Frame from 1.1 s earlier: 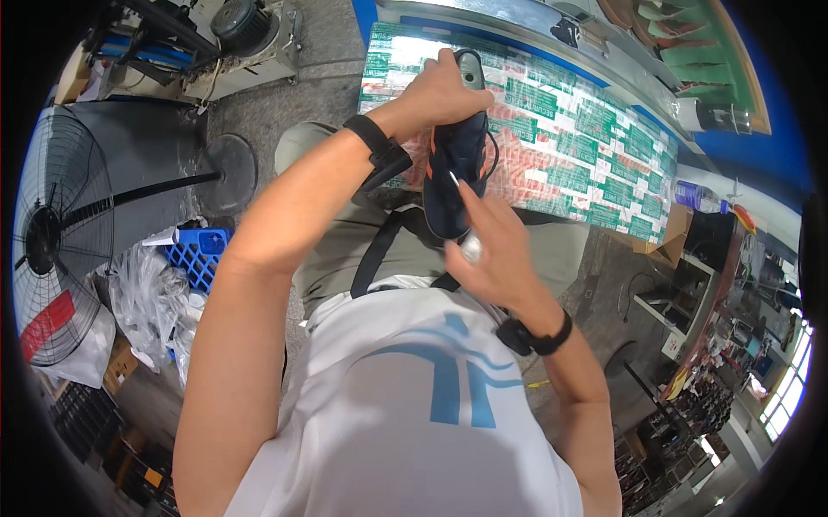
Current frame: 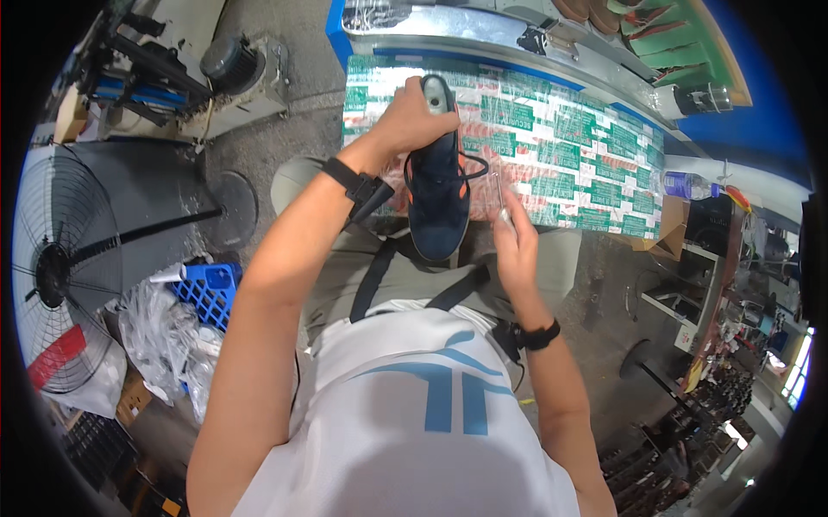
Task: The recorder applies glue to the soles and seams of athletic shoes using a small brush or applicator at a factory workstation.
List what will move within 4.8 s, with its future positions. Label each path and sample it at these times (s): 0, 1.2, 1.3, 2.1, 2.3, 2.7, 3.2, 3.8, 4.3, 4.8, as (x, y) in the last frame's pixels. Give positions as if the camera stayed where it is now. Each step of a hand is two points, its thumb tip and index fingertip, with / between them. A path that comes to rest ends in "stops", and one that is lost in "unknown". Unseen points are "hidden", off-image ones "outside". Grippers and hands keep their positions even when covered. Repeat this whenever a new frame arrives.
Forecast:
navy sneaker with orange stripes: (437, 174) outside outside outside stops
small white-handled glue applicator: (505, 213) (516, 179) (514, 178) (508, 177) (508, 175) (507, 151) (515, 155) stops
left hand: (450, 119)/(419, 89) outside outside (577, 60)/(576, 44) (537, 82)/(554, 61) (384, 131)/(385, 98) (395, 126)/(390, 96) stops
right hand: (477, 233)/(493, 194) (507, 176)/(532, 143) (506, 175)/(531, 142) (500, 180)/(524, 145) (498, 177)/(525, 144) (487, 154)/(530, 129) (498, 162)/(514, 148) stops

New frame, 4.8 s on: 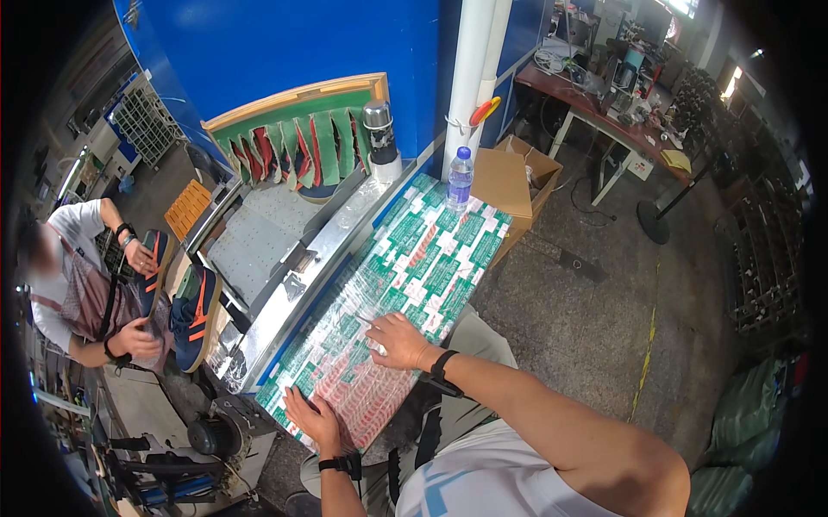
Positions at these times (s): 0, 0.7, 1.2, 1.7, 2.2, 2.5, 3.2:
navy sneaker with orange stripes: (314, 193) (314, 193) (314, 193) (314, 193) (314, 193) (314, 193) (272, 209)

